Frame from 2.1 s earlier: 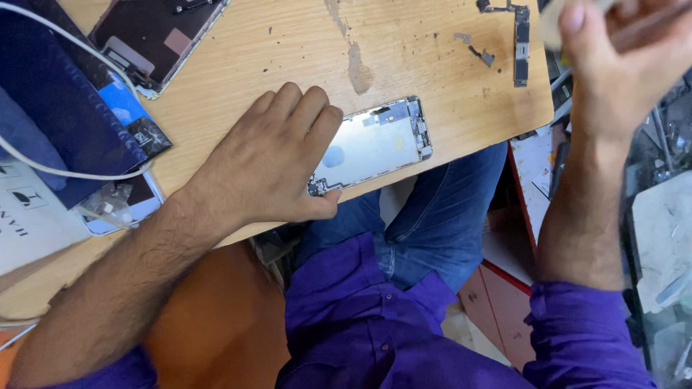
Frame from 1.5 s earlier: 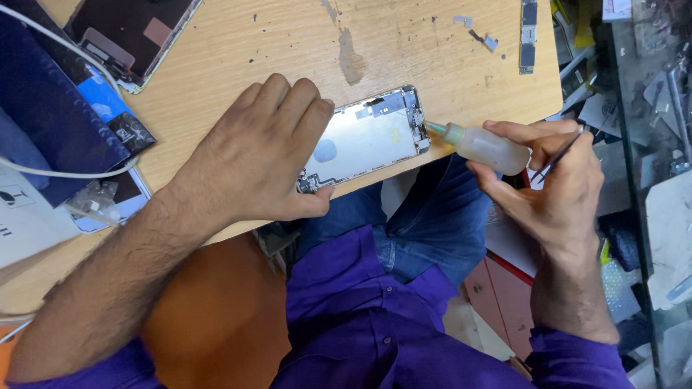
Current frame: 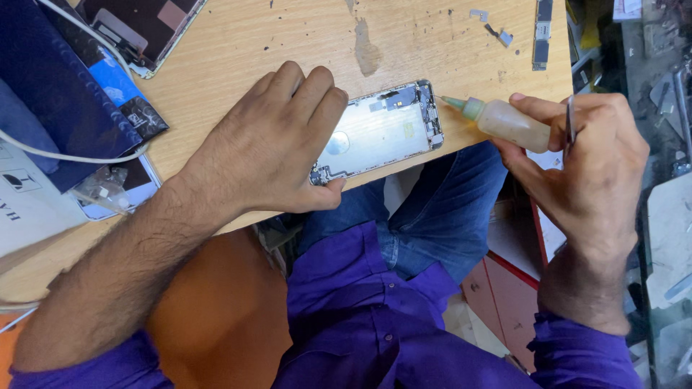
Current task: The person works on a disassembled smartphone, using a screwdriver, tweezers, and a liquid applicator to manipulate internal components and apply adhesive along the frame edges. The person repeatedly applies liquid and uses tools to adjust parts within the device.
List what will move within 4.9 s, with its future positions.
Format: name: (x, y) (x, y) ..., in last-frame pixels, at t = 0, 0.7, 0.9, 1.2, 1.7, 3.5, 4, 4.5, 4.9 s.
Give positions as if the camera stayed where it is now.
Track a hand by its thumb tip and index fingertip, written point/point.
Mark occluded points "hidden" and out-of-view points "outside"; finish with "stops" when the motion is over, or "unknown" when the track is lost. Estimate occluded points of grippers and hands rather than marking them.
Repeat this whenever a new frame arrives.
plastic applicator bottle with green nozzle: (506, 123) (490, 122) (486, 127) (484, 126) (497, 131) (528, 140) hidden hidden hidden
metal tweezers: (570, 124) (552, 120) (549, 126) (547, 124) (563, 133) (625, 144) (646, 88) (671, 22) (532, 161)
right hand: (500, 136)/(548, 128) (486, 132)/(538, 125) (484, 141)/(531, 129) (475, 140)/(533, 130) (491, 147)/(548, 138) (524, 159)/(595, 143) unknown

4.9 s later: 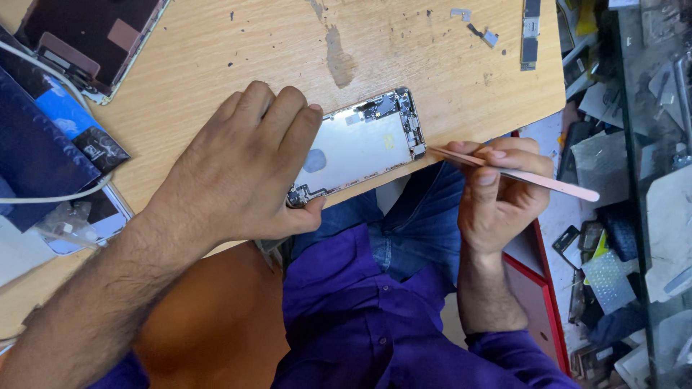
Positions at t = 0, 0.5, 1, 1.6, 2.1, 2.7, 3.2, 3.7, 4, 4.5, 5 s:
metal tweezers: (514, 173) (472, 188) (478, 211) (463, 200) (475, 198) (433, 197) (422, 190) (421, 183) (416, 178) (424, 175) (419, 168)
right hand: (488, 167)/(497, 156) (442, 167)/(465, 163) (453, 195)/(482, 191) (438, 190)/(465, 187) (455, 192)/(480, 189) (411, 179)/(430, 185) (408, 174)/(420, 186) (406, 168)/(417, 183) (399, 171)/(413, 176) (407, 164)/(415, 164) (407, 175)/(426, 161)

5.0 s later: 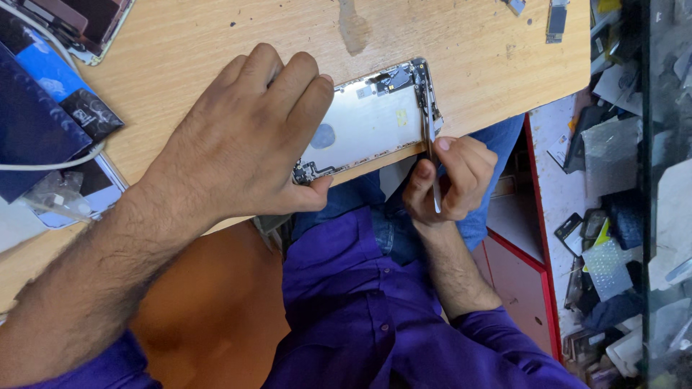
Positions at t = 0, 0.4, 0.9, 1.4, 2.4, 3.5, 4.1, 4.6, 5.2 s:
metal tweezers: (431, 149) (428, 135) (426, 124) (461, 127) (431, 149) (422, 144) (423, 138) stops
left hand: (315, 177)/(310, 86) (319, 181)/(317, 92) (319, 179)/(314, 89) (319, 176)/(315, 88) (317, 178)/(313, 91) (316, 178)/(312, 97) stops
right hand: (418, 156)/(440, 142) (414, 141)/(432, 143) (412, 137)/(419, 141) (452, 139)/(481, 135) (414, 164)/(436, 156) (406, 155)/(423, 150) (408, 152)/(428, 149) (410, 151)/(429, 148) (413, 144)/(431, 145)

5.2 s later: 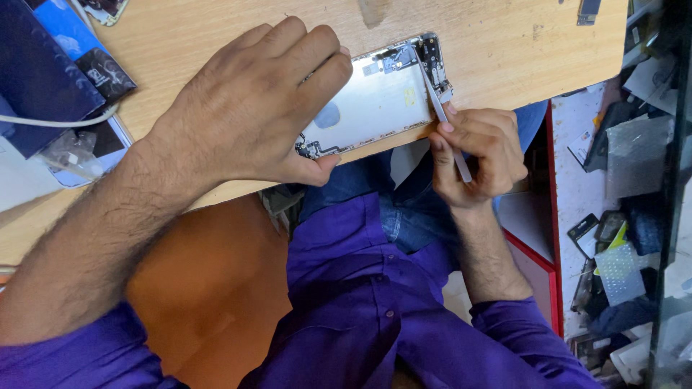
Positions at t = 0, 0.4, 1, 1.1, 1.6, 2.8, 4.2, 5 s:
metal tweezers: (443, 119) (455, 125) (471, 115) (480, 127) (515, 79) (440, 95) (432, 44) (435, 28)
left hand: (325, 154)/(330, 73) (328, 158)/(327, 67) (325, 156)/(319, 72) (323, 156)/(320, 72) (321, 157)/(317, 73) (324, 157)/(317, 72) (339, 156)/(324, 75) (345, 149)/(328, 78)
right hand: (428, 126)/(447, 127) (445, 120)/(471, 114) (480, 126)/(496, 118) (494, 135)/(510, 128) (527, 82)/(543, 67) (440, 97)/(452, 87) (426, 53)/(445, 59) (419, 42)/(430, 57)

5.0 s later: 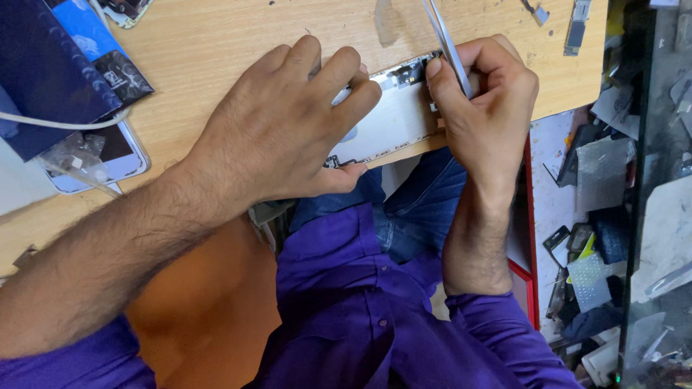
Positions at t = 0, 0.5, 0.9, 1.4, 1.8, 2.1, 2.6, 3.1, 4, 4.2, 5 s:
metal tweezers: (450, 48) (447, 51) (452, 54) (451, 56) (453, 59) (452, 60) (454, 63) (462, 55) (436, 92) (429, 90) (425, 113)
left hand: (359, 159)/(351, 90) (359, 158)/(354, 89) (357, 155)/(353, 88) (353, 154)/(357, 87) (354, 155)/(356, 89) (356, 154)/(358, 87) (354, 157)/(356, 88) (357, 155)/(356, 85) (352, 158)/(359, 83) (350, 157)/(360, 82) (346, 162)/(363, 76)
right hand: (434, 59)/(442, 74) (429, 59)/(439, 75) (430, 60)/(439, 80) (428, 58)/(439, 76) (428, 61)/(442, 79) (426, 61)/(441, 81) (429, 65)/(441, 80) (437, 56)/(446, 74) (460, 87)/(450, 78) (464, 82)/(465, 77) (441, 86)/(446, 86)

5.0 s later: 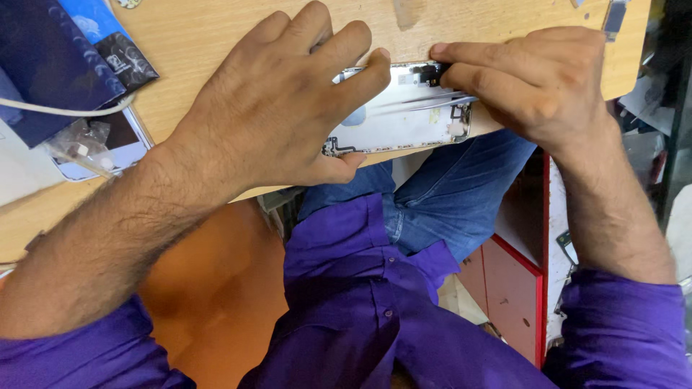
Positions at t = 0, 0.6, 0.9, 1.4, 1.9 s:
metal tweezers: (435, 103) (450, 84) (461, 80) (457, 77) (457, 72)
right hand: (453, 74)/(459, 74) (462, 68)/(465, 73) (466, 66)/(465, 69) (469, 58)/(466, 66) (478, 51)/(466, 60)

